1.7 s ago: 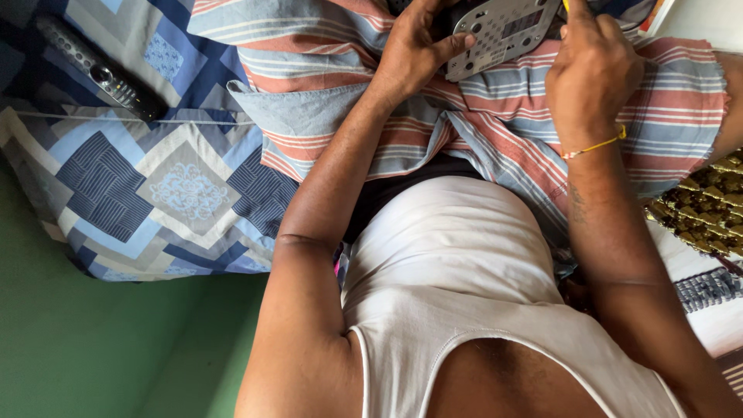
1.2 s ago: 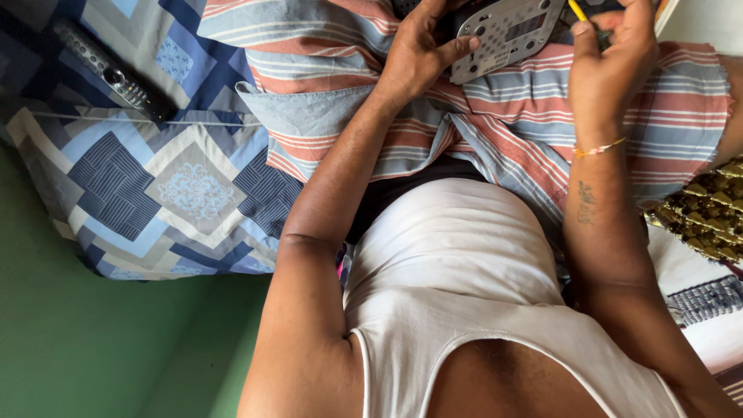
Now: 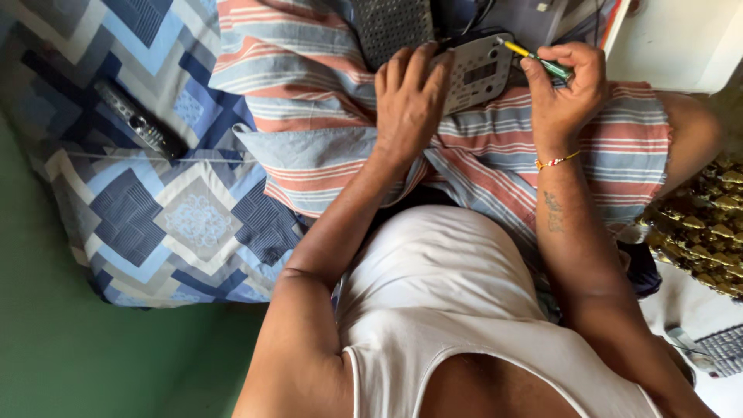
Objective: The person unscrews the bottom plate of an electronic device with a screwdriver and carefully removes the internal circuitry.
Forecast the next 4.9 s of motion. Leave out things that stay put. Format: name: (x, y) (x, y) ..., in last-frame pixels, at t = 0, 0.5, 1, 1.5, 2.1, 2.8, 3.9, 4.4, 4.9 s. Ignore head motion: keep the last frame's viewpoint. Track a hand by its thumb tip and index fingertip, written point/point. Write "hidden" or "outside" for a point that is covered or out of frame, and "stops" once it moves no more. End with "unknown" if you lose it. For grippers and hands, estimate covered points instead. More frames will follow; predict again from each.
grey set-top box: (470, 73) (469, 68) (472, 67) (470, 62) (465, 68) (475, 79) (480, 89) stops
green and yellow screwdriver: (539, 60) (543, 68) (561, 45) (551, 40) (547, 45) (549, 42) (564, 56) (563, 59) (561, 62)
left hand: (441, 84)/(446, 48) (517, 88)/(518, 73) (430, 80)/(400, 72) (431, 83)/(404, 61) (430, 91)/(419, 78) (439, 84)/(442, 72) (453, 94)/(439, 64) (453, 94)/(442, 62) (450, 91)/(434, 65)
right hand: (523, 58)/(556, 51) (547, 69)/(561, 41) (567, 47)/(584, 32) (553, 45)/(570, 32) (552, 48)/(580, 21) (556, 45)/(591, 27) (564, 51)/(597, 31) (586, 46)/(599, 37) (584, 57)/(605, 47)

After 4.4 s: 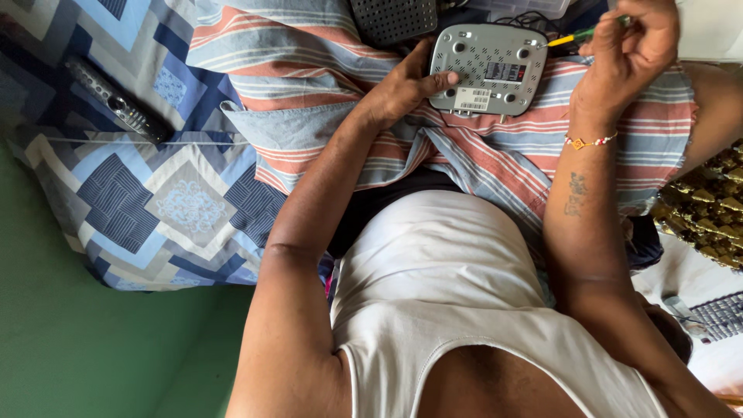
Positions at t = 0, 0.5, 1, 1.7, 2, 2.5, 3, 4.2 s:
green and yellow screwdriver: (579, 35) (577, 39) (572, 38) (574, 31) (564, 34) (563, 31) (566, 8) (578, 17)
right hand: (605, 20)/(621, 9) (603, 33)/(628, 20) (597, 30)/(618, 22) (603, 16)/(622, 2) (600, 21)/(590, 12) (585, 24)/(587, 14) (555, 25)/(588, 29) outside

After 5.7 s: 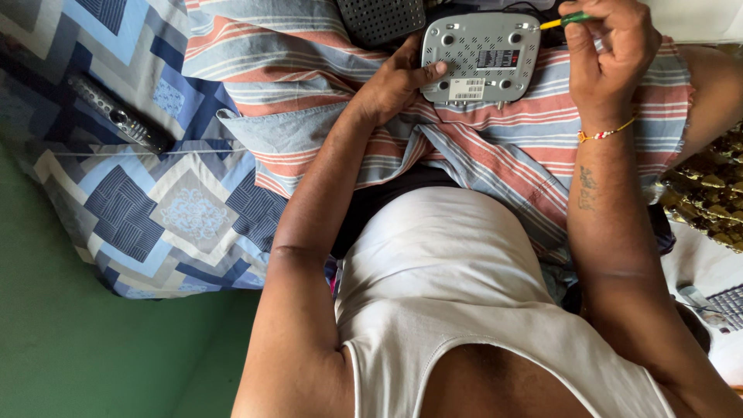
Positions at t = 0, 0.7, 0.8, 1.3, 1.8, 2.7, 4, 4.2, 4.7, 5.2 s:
green and yellow screwdriver: (561, 21) (553, 21) (556, 20) (561, 11) (562, 72) (553, 71) (541, 71) (539, 76) (549, 67) (556, 61)
right hand: (571, 17)/(591, 0) (547, 15)/(566, 9) (550, 17)/(568, 7) outside (565, 69)/(591, 53) (551, 69)/(575, 51) (552, 71)/(550, 51) (535, 84)/(549, 55) (565, 67)/(555, 41) (588, 51)/(591, 35)

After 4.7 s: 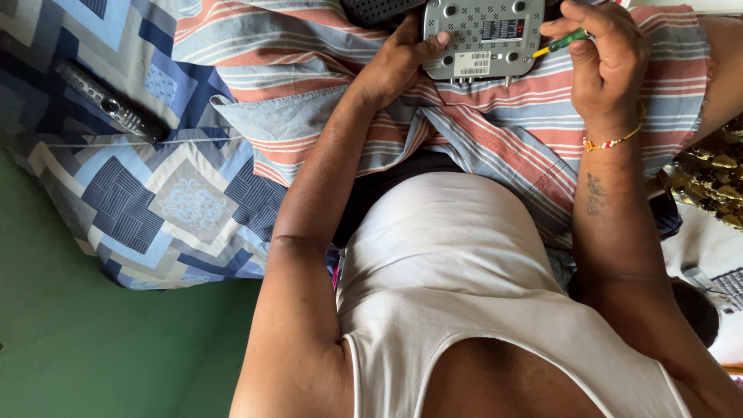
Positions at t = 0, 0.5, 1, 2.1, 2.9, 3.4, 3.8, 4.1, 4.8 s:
green and yellow screwdriver: (557, 44) (565, 37) (563, 40) (566, 39) (566, 43) (517, 49) (573, 74) (576, 73) (564, 71)
left hand: (446, 37)/(433, 16) (448, 38)/(440, 20) (446, 37)/(439, 20) (449, 37)/(436, 14) (439, 34)/(449, 9) (437, 29)/(451, 18) (441, 48)/(448, 13) (437, 51)/(446, 14) (437, 52)/(441, 10)
right hand: (575, 44)/(565, 16) (601, 25)/(604, 8) (594, 25)/(594, 11) (587, 35)/(602, 10) (587, 26)/(597, 9) (530, 53)/(555, 33) (589, 72)/(617, 59) (593, 77)/(619, 67) (578, 74)/(600, 62)

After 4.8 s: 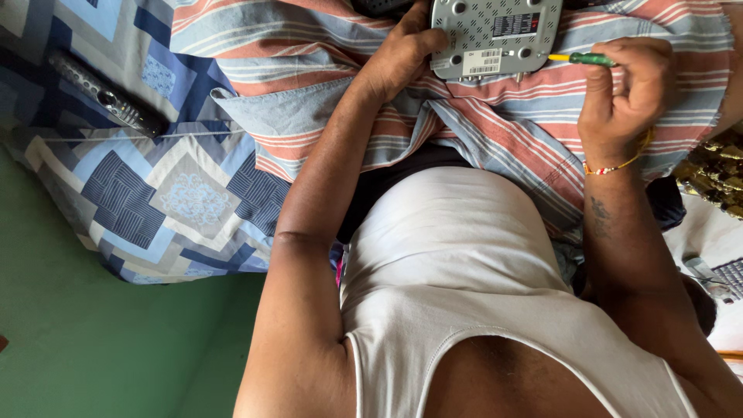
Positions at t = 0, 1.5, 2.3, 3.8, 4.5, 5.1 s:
grey set-top box: (495, 29) (467, 94) (468, 88) (470, 85) (475, 63) (480, 64)
green and yellow screwdriver: (577, 58) (575, 208) (592, 175) (589, 177) (602, 152) (599, 132)
left hand: (445, 44)/(448, 2) (414, 105)/(454, 68) (403, 104)/(444, 59) (397, 99)/(442, 51) (412, 78)/(452, 35) (420, 75)/(459, 36)
right hand: (592, 61)/(614, 48) (545, 208)/(570, 196) (572, 179)/(601, 165) (554, 179)/(586, 167) (574, 159)/(593, 146) (564, 146)/(586, 130)

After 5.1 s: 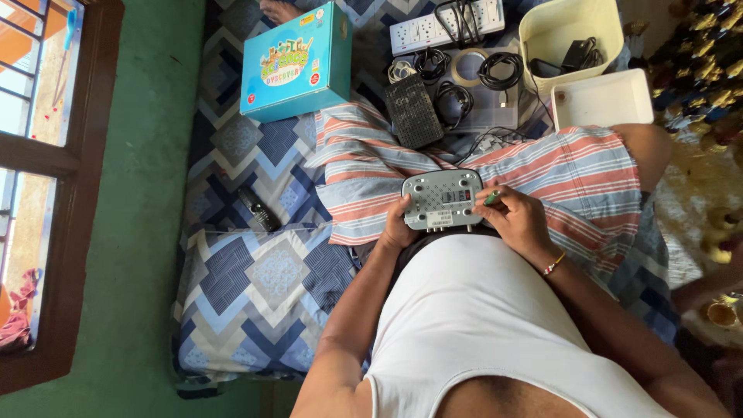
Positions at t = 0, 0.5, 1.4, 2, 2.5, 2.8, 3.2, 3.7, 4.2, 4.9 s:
grey set-top box: (442, 199) (438, 197) (446, 198) (446, 194) (452, 185) (453, 190) (451, 192) stops
green and yellow screwdriver: (489, 200) (489, 210) (492, 200) (506, 210) (522, 203) (519, 201) (513, 204) (512, 203) (494, 188) (497, 195)
left hand: (406, 196)/(431, 189) (402, 196)/(428, 188) (405, 194)/(431, 187) (412, 193)/(435, 188) (420, 191)/(441, 188) (421, 194)/(440, 192) stops
right hand: (474, 209)/(482, 200) (477, 211)/(480, 203) (475, 210)/(486, 206) (487, 209)/(493, 204) (496, 200)/(504, 198) (495, 196)/(502, 194) (487, 199)/(497, 196) (488, 201)/(496, 199) (480, 204)/(496, 203) (484, 201)/(492, 197)

